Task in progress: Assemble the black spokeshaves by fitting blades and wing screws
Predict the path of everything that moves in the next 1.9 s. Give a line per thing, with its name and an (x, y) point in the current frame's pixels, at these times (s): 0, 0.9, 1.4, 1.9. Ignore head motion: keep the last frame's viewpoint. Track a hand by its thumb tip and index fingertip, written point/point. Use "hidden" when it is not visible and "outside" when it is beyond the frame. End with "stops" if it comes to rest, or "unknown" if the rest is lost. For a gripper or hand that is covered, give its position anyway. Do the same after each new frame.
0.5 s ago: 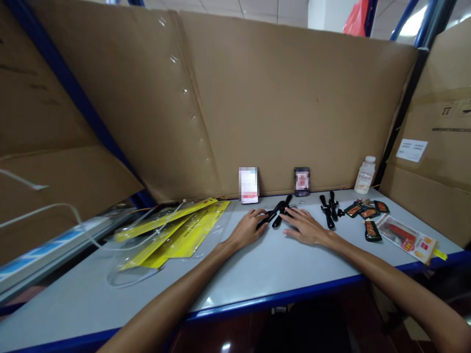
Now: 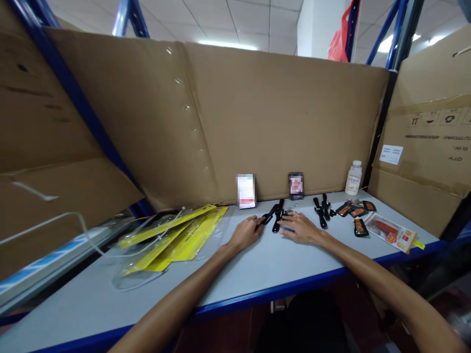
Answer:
black spokeshave body: (279, 214) (279, 214) (275, 218) (271, 223)

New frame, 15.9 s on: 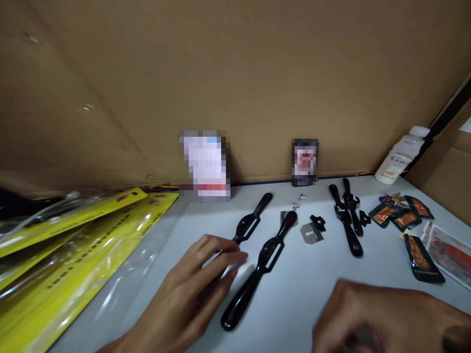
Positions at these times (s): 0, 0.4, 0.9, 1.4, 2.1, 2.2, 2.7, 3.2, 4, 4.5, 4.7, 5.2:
left hand: (231, 271)/(250, 261) (232, 286)/(257, 275) (231, 265)/(248, 257) (233, 269)/(246, 257) (230, 272)/(245, 258) (230, 272)/(246, 259) (231, 272)/(247, 259) (229, 270)/(244, 260) (228, 280)/(248, 272) (223, 259)/(240, 259) (229, 271)/(251, 265) (253, 301)/(281, 271)

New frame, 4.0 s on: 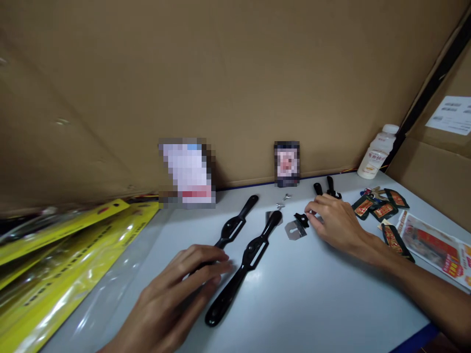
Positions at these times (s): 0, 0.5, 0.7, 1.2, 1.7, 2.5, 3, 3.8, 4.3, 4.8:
black spokeshave body: (255, 252) (255, 252) (255, 252) (255, 250) (246, 248) (234, 229) (237, 227) (241, 237) (249, 220) (245, 249)
small black blade cap: (302, 221) (300, 219) (301, 221) (301, 219) (300, 218) (292, 224) (302, 223) (302, 223) (302, 223) (307, 224)
left hand: (210, 279)/(232, 270) (206, 260)/(224, 259) (212, 270)/(235, 264) (238, 297)/(264, 267) (238, 291)/(259, 261) (235, 262)/(249, 243) (235, 260)/(249, 239) (299, 255)/(309, 240) (253, 243)/(266, 233) (238, 284)/(255, 264)
right hand: (310, 213)/(306, 218) (307, 232)/(292, 232) (313, 219)/(303, 221) (310, 229)/(292, 231) (303, 242)/(290, 242) (280, 254)/(276, 245) (309, 206)/(306, 208) (316, 198)/(313, 201) (314, 202)/(311, 206) (309, 223)/(298, 224)

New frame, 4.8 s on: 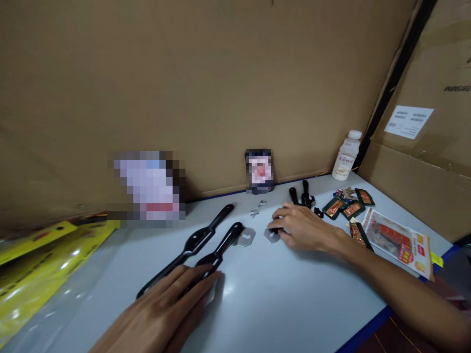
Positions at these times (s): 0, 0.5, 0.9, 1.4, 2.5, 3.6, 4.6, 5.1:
black spokeshave body: (210, 262) (219, 282) (206, 291) (201, 295) (202, 294) (201, 295) (211, 295) (213, 293)
slotted steel blade: (272, 234) (277, 221) (278, 219) (275, 206) (234, 254) (236, 275) (227, 282) (230, 281)
small black blade cap: (276, 228) (278, 217) (277, 217) (288, 222) stops
left hand: (202, 300)/(223, 275) (183, 324)/(230, 300) (189, 301)/(212, 276) (184, 300)/(214, 278) (184, 302)/(217, 281) (182, 301)/(213, 285) (177, 307)/(220, 287) (183, 305)/(218, 281)
right hand: (281, 227)/(270, 230) (279, 216)/(277, 213) (280, 227)/(269, 218) (263, 210)/(269, 207) (214, 254)/(225, 251) (230, 271)/(227, 274) (232, 275)/(224, 280) (282, 198)/(279, 201)

